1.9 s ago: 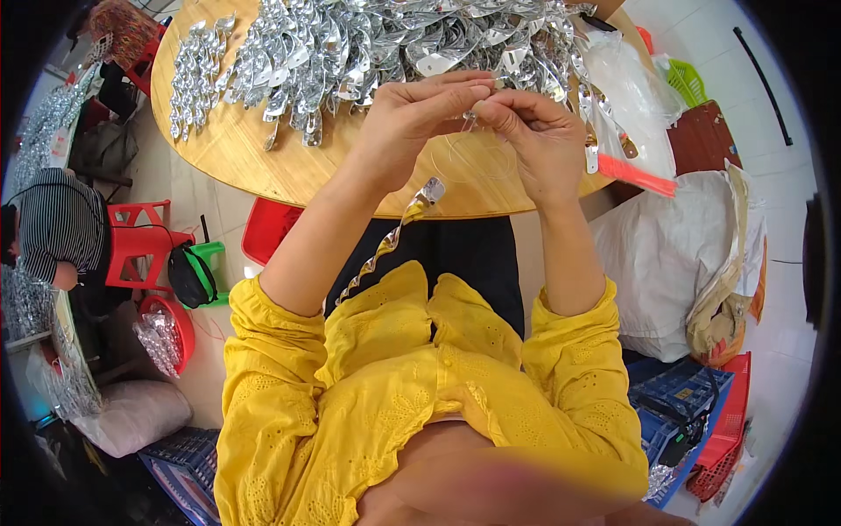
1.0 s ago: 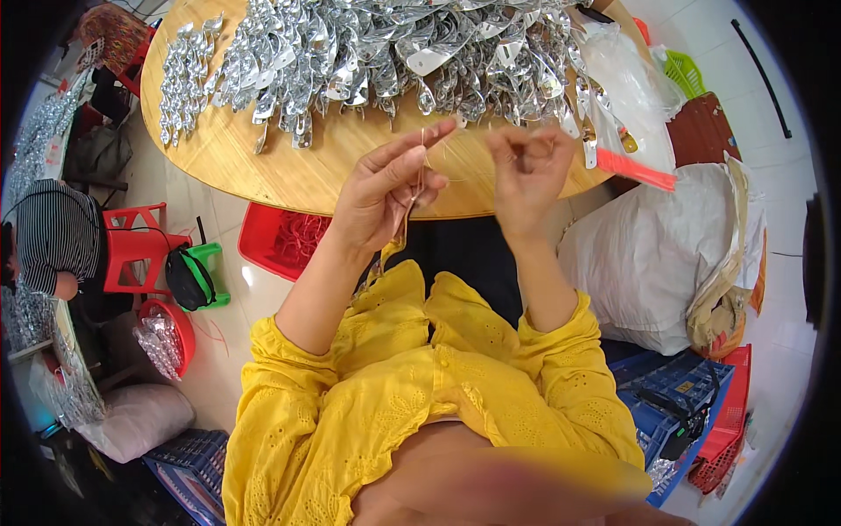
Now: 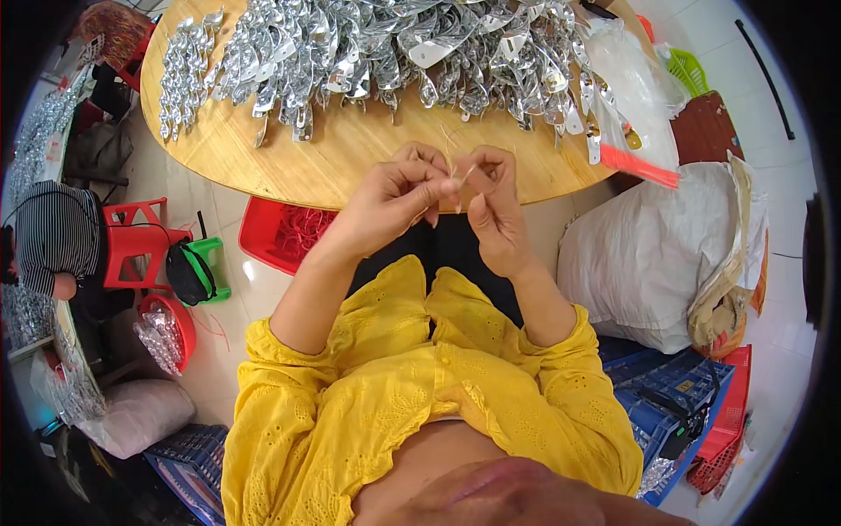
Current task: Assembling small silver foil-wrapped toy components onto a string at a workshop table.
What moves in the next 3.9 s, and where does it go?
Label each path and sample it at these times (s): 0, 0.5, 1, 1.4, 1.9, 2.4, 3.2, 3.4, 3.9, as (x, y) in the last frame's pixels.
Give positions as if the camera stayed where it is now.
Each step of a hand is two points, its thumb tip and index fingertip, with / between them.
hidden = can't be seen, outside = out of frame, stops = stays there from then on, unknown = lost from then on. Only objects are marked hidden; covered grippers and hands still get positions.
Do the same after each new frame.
twisted silver foil strip: (382, 240) (378, 239) (350, 267) (345, 277) (335, 277) (336, 270) hidden hidden hidden
thin white string: (459, 180) (450, 189) (459, 177) (448, 181) (437, 187) (454, 176) (444, 189) (442, 191) (445, 205)
left hand: (452, 183)/(459, 195) (438, 180)/(440, 194) (426, 177)/(438, 187) (430, 182)/(436, 185) (404, 179)/(410, 184) (370, 189)/(384, 195) (439, 212)/(450, 203) (433, 207)/(442, 204) (429, 211)/(434, 213)
right hand: (478, 204)/(456, 166) (474, 188)/(468, 179) (506, 167)/(488, 164) (512, 163)/(482, 136) (481, 191)/(474, 196) (538, 159)/(530, 166) (469, 210)/(437, 191) (462, 219)/(434, 185) (446, 229)/(438, 187)

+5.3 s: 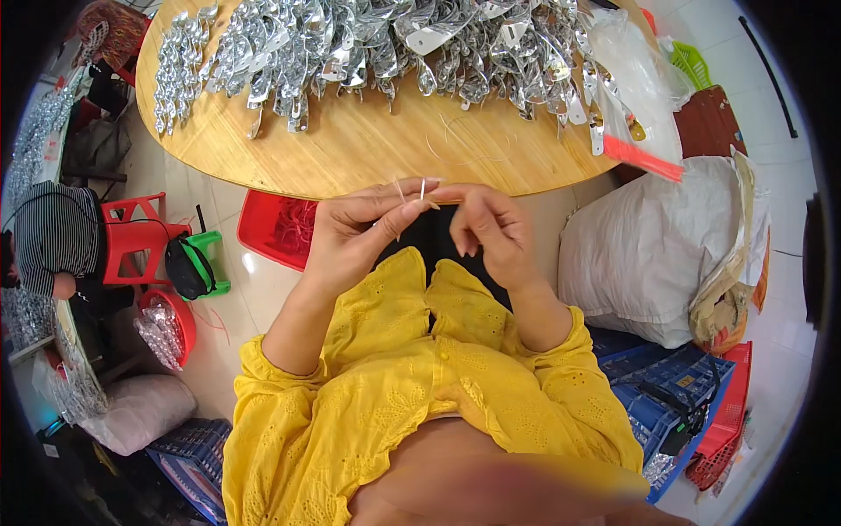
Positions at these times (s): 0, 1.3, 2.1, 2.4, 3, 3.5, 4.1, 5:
twisted silver foil strip: hidden hidden (359, 283) (240, 218) (170, 69) hidden hidden hidden
left hand: (419, 214)/(429, 202) (378, 207)/(382, 216) (369, 321)/(382, 301) (236, 288)/(248, 258) (174, 73)/(169, 72) (178, 66)/(170, 62) (222, 35)/(220, 37) outside
right hand: (475, 204)/(444, 198) (538, 171)/(525, 171) (475, 170)/(477, 165) (430, 158)/(430, 138) (530, 225)/(530, 218) (536, 201)/(536, 194) (531, 207)/(529, 198) (535, 213)/(532, 205)

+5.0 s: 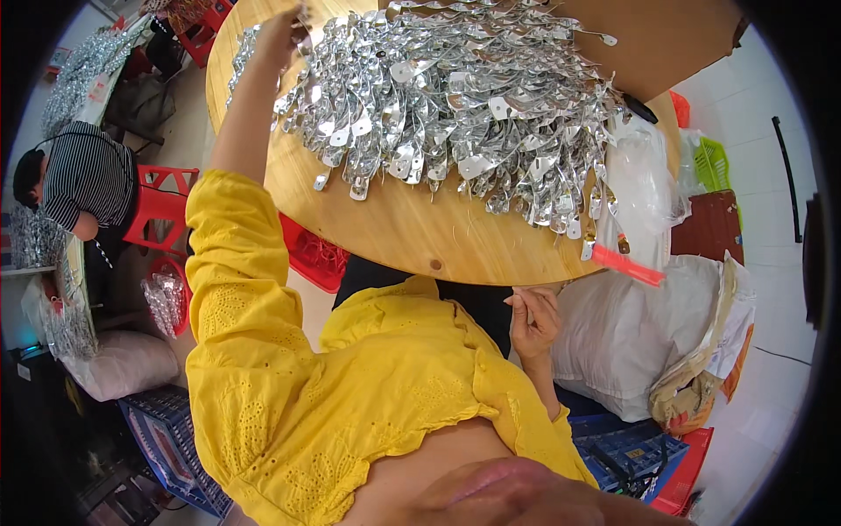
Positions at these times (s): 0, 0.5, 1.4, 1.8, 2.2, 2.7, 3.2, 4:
twisted silver foil strip: (302, 32) (412, 312) (379, 272) (406, 270) (412, 268) (414, 266) (416, 267) (421, 276)
thin white string: hidden hidden (469, 218) (470, 225) (455, 222) (459, 215) (459, 214) (448, 245)
left hand: (299, 17)/(307, 17) (405, 312)/(413, 309) (387, 212)/(410, 214) (422, 209)/(443, 217) (431, 212)/(453, 219) (429, 210)/(447, 222) (432, 212)/(451, 225) (442, 225)/(458, 223)
right hand: (522, 296)/(521, 291) (518, 284)/(484, 274) (462, 245)/(466, 242) (485, 223)/(485, 218) (465, 232)/(467, 217) (473, 228)/(480, 226) (471, 229)/(477, 228) (463, 239)/(480, 196)

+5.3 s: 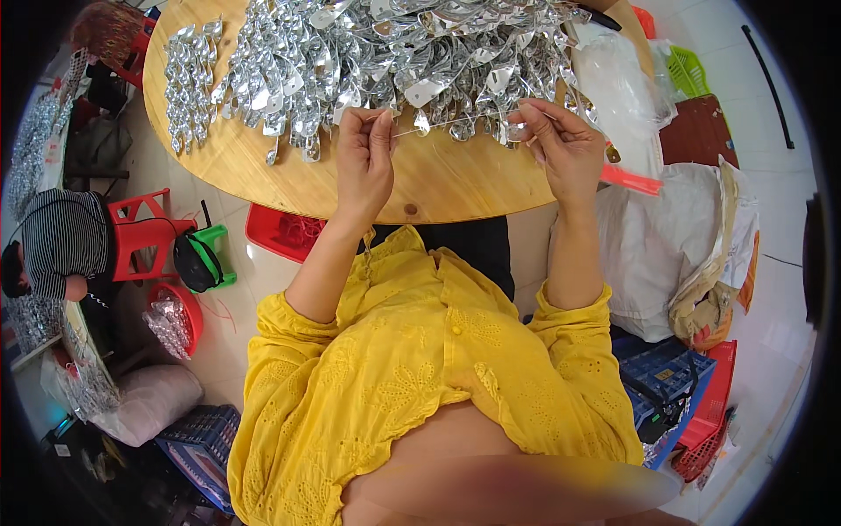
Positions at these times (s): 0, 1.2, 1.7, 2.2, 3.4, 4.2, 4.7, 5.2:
twisted silver foil strip: (368, 239) (394, 227) (408, 209) (412, 206) hidden hidden hidden (271, 309)
thin white string: (447, 128) (453, 104) (473, 115) (459, 134) (457, 179) (456, 181) (455, 192) (403, 209)
left hand: (391, 118)/(389, 121) (461, 101)/(458, 96) (469, 120)/(480, 119) (418, 132)/(436, 123) (447, 186)/(447, 200) (439, 187)/(435, 194) (417, 192)/(424, 188) (315, 235)/(325, 246)
right hand: (531, 115)/(526, 104) (475, 113)/(480, 98) (502, 96)/(535, 67) (498, 145)/(541, 151) (478, 205)/(460, 167) (484, 182)/(461, 186) (524, 161)/(515, 147) (517, 181)/(514, 174)

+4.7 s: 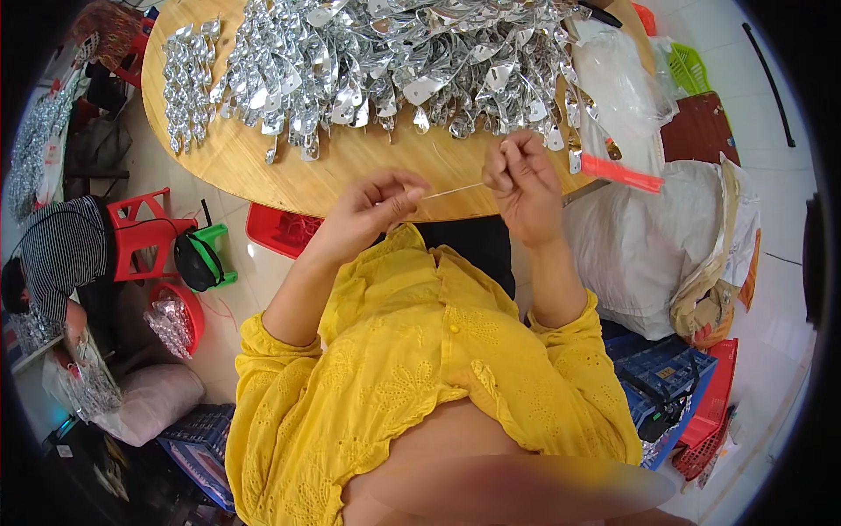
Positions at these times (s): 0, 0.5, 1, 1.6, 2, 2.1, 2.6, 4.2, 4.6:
twisted silver foil strip: hidden (271, 309) (310, 288) (137, 98) (182, 88) (184, 88) hidden hidden hidden
twisted silver foil strip: hidden hidden hidden hidden hidden hidden hidden (111, 107) (355, 218)
thin white string: (453, 191) (401, 208) (385, 187) hidden hidden hidden hidden hidden hidden
left hand: (415, 190)/(422, 187) (314, 235)/(324, 246) (325, 292)/(339, 280) (145, 89)/(142, 78) (184, 70)/(182, 69) (189, 71)/(185, 70) outside (54, 117)/(74, 64) (343, 158)/(365, 155)
right hand: (523, 159)/(514, 144) (516, 179)/(513, 172) (468, 100)/(465, 92) (460, 172)/(453, 154) (526, 195)/(527, 186) (526, 195)/(527, 185) (519, 198)/(521, 189) (451, 165)/(456, 161) (453, 161)/(456, 155)

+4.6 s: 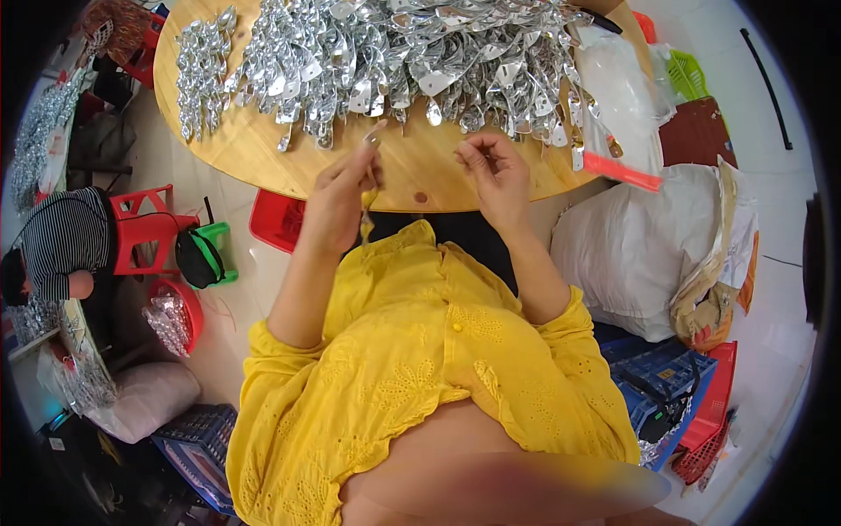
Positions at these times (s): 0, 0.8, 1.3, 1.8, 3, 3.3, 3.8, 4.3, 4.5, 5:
twisted silver foil strip: (368, 204) (398, 208) (402, 207) (409, 203) (388, 216) (388, 215) (392, 201) (416, 190) stops
thin white string: (459, 154) (427, 146) (424, 150) (421, 171) (466, 117) (471, 116) (465, 102) (457, 84) (460, 86) (460, 93)
left hand: (359, 145)/(381, 144) (403, 144)/(429, 142) (408, 147)/(435, 145) (407, 145)/(427, 147) (412, 103)/(408, 106) (411, 102)/(407, 106) (430, 84)/(435, 81) (459, 68)/(468, 52) (458, 65)/(473, 55) (456, 66)/(479, 66)
right hand: (464, 154)/(467, 148) (442, 164)/(463, 140) (436, 167)/(454, 140) (437, 165)/(444, 139) (542, 117)/(540, 108) (555, 115)/(553, 105) (520, 104)/(524, 93) (480, 87)/(480, 74) (479, 75)/(479, 61) (480, 81)/(487, 72)

